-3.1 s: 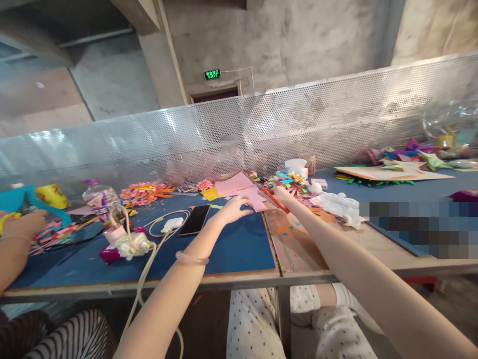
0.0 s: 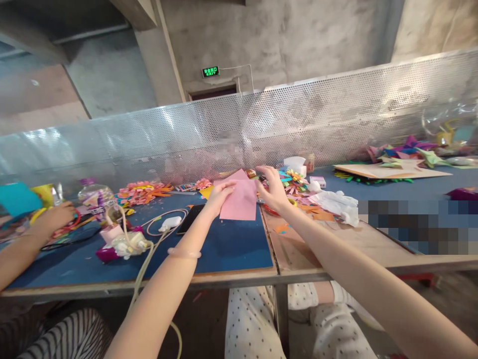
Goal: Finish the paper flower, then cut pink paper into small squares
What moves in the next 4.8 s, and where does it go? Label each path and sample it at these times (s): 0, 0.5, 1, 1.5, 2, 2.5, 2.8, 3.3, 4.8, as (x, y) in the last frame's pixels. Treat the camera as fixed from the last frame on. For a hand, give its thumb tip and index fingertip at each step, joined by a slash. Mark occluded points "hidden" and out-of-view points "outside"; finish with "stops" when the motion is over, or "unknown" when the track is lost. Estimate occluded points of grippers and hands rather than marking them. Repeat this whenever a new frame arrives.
pink paper sheet: (239, 199) (244, 197) (246, 196) stops
left hand: (235, 189)/(237, 183) (235, 182)/(238, 181) (241, 193)/(238, 189) (240, 193)/(239, 188) (241, 193)/(239, 188) (241, 194)/(239, 188) (242, 194)/(240, 188) (241, 194)/(240, 189) (243, 194)/(240, 193)
right hand: (256, 184)/(253, 169) (240, 202)/(245, 182) (245, 195)/(245, 197) stops

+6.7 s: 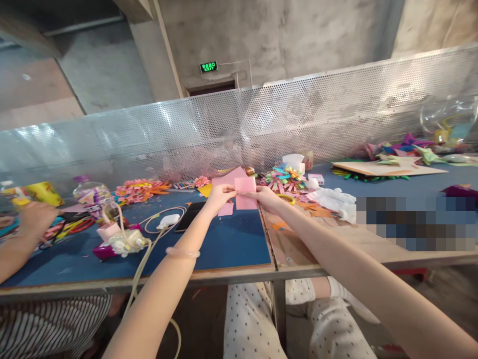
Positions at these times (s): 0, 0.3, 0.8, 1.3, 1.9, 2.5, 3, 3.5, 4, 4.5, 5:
right hand: (243, 194)/(242, 192) (244, 195)/(245, 193) (243, 195)/(243, 193) (247, 195)/(246, 195) (248, 197)/(246, 197) (248, 198)/(247, 197) (249, 190)/(247, 194) (251, 186)/(247, 189) (242, 198)/(242, 201) (241, 200)/(240, 203) (242, 199)/(243, 201)

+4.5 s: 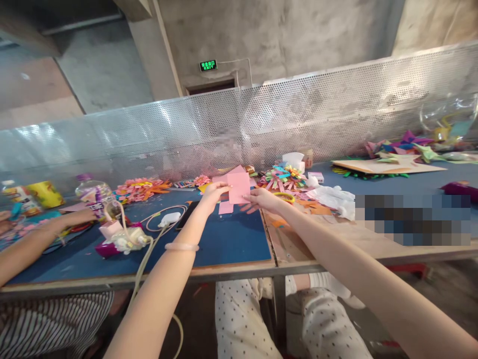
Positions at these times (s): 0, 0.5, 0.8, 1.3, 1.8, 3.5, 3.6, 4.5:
red-handled scissors: (282, 197) (282, 197) (282, 197) (282, 197) (282, 197) (258, 192) (251, 189) hidden
pink paper sheet: (239, 188) (239, 187) (237, 186) (235, 185) (239, 188) hidden (251, 195) (248, 207)
right hand: (241, 198)/(240, 202) (242, 197)/(244, 199) (249, 193)/(248, 182) (241, 194)/(239, 184) (246, 195)/(245, 184) (245, 195)/(245, 196) (248, 194)/(246, 193) unknown

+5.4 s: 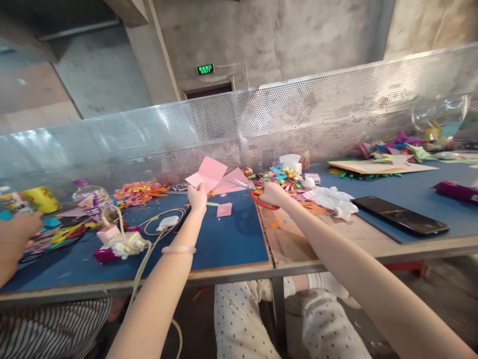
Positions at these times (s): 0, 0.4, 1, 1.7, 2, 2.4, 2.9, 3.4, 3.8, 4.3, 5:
pink paper sheet: (208, 176) (216, 170) (223, 169) (223, 168) (223, 168) (223, 168) (222, 168) (222, 167) (223, 170) stops
left hand: (205, 185)/(203, 182) (212, 179)/(210, 180) (218, 178)/(216, 179) stops
right hand: (256, 195)/(262, 196) (252, 199)/(253, 202) (255, 197)/(255, 198) (255, 197)/(258, 199) (255, 197)/(259, 198) (255, 197)/(258, 198) (252, 198)/(252, 198) (252, 198)/(253, 199) (253, 199)/(255, 200) (252, 199)/(256, 202) (242, 195)/(250, 202)

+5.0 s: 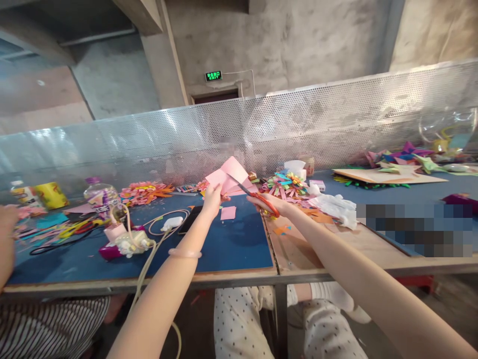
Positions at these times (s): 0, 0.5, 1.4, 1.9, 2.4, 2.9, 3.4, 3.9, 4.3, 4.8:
red-handled scissors: (252, 194) (256, 193) (255, 192) (255, 193) (255, 193) (256, 192) (258, 194) (261, 186) (254, 197) (254, 196)
pink paper sheet: (228, 176) (236, 175) (236, 174) (236, 175) (228, 180) (230, 182) (232, 198) (240, 204) stops
left hand: (224, 182)/(223, 180) (231, 183)/(229, 181) (231, 183)/(229, 183) (231, 183)/(230, 183) (231, 183)/(230, 183) (234, 185)/(234, 185) (228, 198)/(227, 194) (234, 202)/(241, 197) (237, 203)/(246, 198) (245, 200)/(245, 192)
right hand: (247, 199)/(255, 206) (250, 202)/(253, 204) (249, 196)/(256, 204) (250, 196)/(257, 204) (248, 198)/(254, 205) (248, 195)/(254, 203) (253, 195)/(260, 202) (253, 187)/(257, 197) (246, 205)/(251, 206) (247, 201)/(251, 203)

